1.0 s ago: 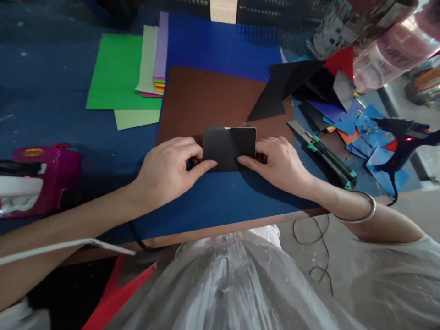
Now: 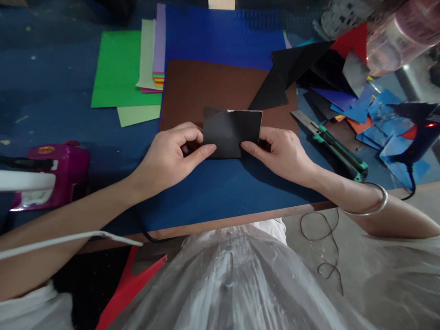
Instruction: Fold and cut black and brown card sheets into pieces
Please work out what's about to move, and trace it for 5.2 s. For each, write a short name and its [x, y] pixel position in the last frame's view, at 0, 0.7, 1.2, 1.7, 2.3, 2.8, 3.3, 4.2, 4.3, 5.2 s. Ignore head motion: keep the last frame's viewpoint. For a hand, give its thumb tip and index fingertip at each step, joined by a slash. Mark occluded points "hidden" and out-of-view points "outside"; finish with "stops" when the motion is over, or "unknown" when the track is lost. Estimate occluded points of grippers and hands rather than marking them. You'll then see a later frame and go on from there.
folded black card sheet: [232, 134] [232, 135] [233, 140] [233, 145] [245, 101] [234, 147] [229, 132] [229, 124] [230, 129] [234, 140]
left hand: [214, 146]/[200, 154] [213, 150]/[193, 139] [212, 139]/[203, 137] [210, 135]/[198, 123] [204, 140]/[195, 126] [210, 151]/[216, 156] [215, 143]/[217, 141] [216, 139]/[207, 144] [220, 144]/[215, 146] [227, 156]/[225, 154]
right hand: [244, 143]/[256, 153] [241, 140]/[266, 155] [235, 139]/[264, 154] [248, 126]/[261, 153] [269, 132]/[271, 148] [249, 151]/[245, 155] [243, 144]/[248, 148] [244, 139]/[249, 144] [240, 143]/[244, 142] [236, 147]/[238, 135]

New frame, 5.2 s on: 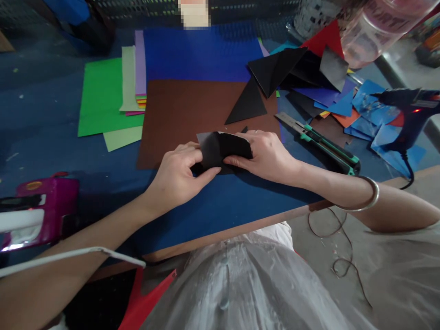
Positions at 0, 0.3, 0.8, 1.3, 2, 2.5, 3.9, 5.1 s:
folded black card sheet: [221, 150] [221, 149] [220, 151] [221, 148] [218, 148] [223, 146] [222, 150] [191, 174]
left hand: [216, 167]/[214, 166] [217, 165]/[214, 167] [216, 165]/[212, 168] [215, 164]/[208, 170] [207, 175]/[222, 176] [209, 181]/[230, 172] [189, 171]/[210, 173] [178, 143]/[175, 150]
right hand: [225, 157]/[226, 144] [226, 155]/[227, 146] [226, 152]/[228, 151] [227, 154]/[228, 153] [223, 153]/[224, 146] [224, 153]/[232, 129] [239, 175]/[230, 157] [210, 174]/[213, 165]

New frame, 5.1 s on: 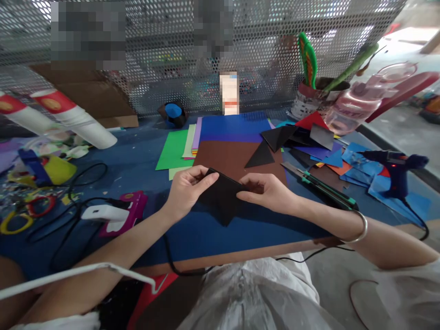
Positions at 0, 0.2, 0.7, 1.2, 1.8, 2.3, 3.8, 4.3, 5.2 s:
folded black card sheet: [223, 195] [225, 196] [231, 195] [233, 192] [235, 182] [230, 185] [239, 166] [236, 195] [237, 178]
left hand: [220, 175]/[216, 180] [221, 177]/[217, 182] [217, 178]/[224, 169] [219, 177]/[219, 167] [223, 178]/[219, 171] [218, 172]/[206, 175] [226, 179]/[220, 176] [228, 186]/[226, 179] [233, 185]/[234, 182]
right hand: [235, 196]/[236, 193] [238, 197]/[239, 197] [241, 194]/[241, 194] [244, 191]/[242, 190] [246, 190]/[241, 187] [248, 173]/[248, 197] [247, 182]/[245, 184] [261, 182]/[246, 183] [250, 186]/[251, 188]

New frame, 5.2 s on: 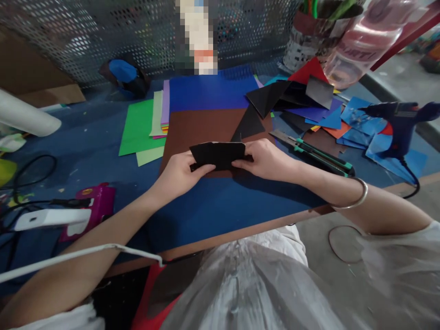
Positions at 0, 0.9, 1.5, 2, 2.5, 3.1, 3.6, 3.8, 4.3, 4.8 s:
folded black card sheet: [219, 156] [220, 160] [221, 155] [222, 153] [222, 152] [224, 149] [224, 149] [224, 148] [226, 131] [225, 141]
left hand: [214, 165]/[216, 160] [217, 172]/[220, 166] [216, 170]/[214, 169] [218, 171]/[216, 167] [217, 169]/[214, 169] [217, 168]/[212, 167] [224, 167]/[212, 165] [224, 166]/[211, 165] [218, 158]/[206, 123] [204, 146]/[207, 143]
right hand: [235, 163]/[237, 166] [233, 168]/[235, 169] [233, 166]/[240, 164] [232, 165]/[242, 166] [233, 164]/[238, 164] [233, 163]/[227, 146] [235, 162]/[231, 153] [234, 163]/[230, 152] [233, 136]/[235, 129] [242, 125]/[239, 116]

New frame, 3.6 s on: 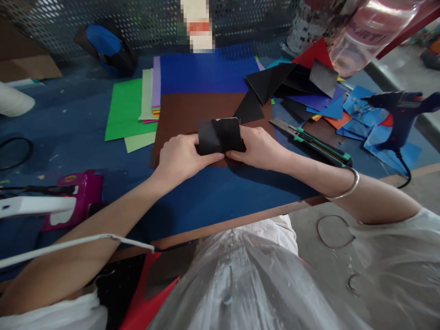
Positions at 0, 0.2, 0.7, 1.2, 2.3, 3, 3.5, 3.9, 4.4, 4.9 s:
folded black card sheet: [220, 137] [220, 136] [223, 116] [222, 126] [226, 151] [223, 162] [236, 178] [235, 182] [235, 182] [234, 187]
left hand: [219, 156]/[207, 154] [220, 155]/[206, 153] [213, 145]/[200, 105] [198, 131]/[202, 128] [202, 143]/[203, 132] [197, 150]/[207, 130] [206, 162]/[226, 160] [209, 166]/[232, 163] [211, 167]/[224, 166] [216, 177]/[218, 183]
right hand: [231, 151]/[227, 141] [230, 152]/[227, 141] [230, 121]/[233, 114] [241, 109]/[237, 99] [240, 129]/[240, 135] [230, 147]/[235, 150] [223, 171]/[224, 164] [225, 170]/[229, 168] [226, 170]/[231, 169] [226, 176]/[232, 176]

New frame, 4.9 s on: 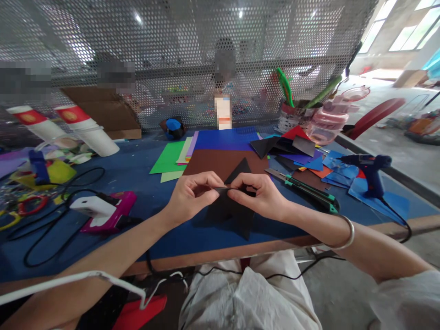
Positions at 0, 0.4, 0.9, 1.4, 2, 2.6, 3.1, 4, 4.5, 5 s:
folded black card sheet: [232, 204] [234, 205] [235, 204] [236, 204] [235, 203] [235, 204] [230, 194] [231, 196] stops
left hand: [220, 193]/[222, 198] [225, 196]/[226, 196] [227, 190]/[225, 196] [225, 189]/[217, 202] [226, 184]/[224, 191] [226, 187]/[222, 196] [220, 179]/[216, 188] [228, 187]/[227, 185] [227, 187]/[227, 187] [225, 186]/[220, 193]
right hand: [228, 194]/[232, 198] [229, 192]/[234, 196] [228, 192]/[234, 197] [227, 195]/[232, 199] [228, 191]/[234, 197] [226, 192]/[237, 198] [228, 190]/[232, 184] [228, 189]/[230, 187] [228, 188]/[228, 189] [228, 191]/[229, 193]

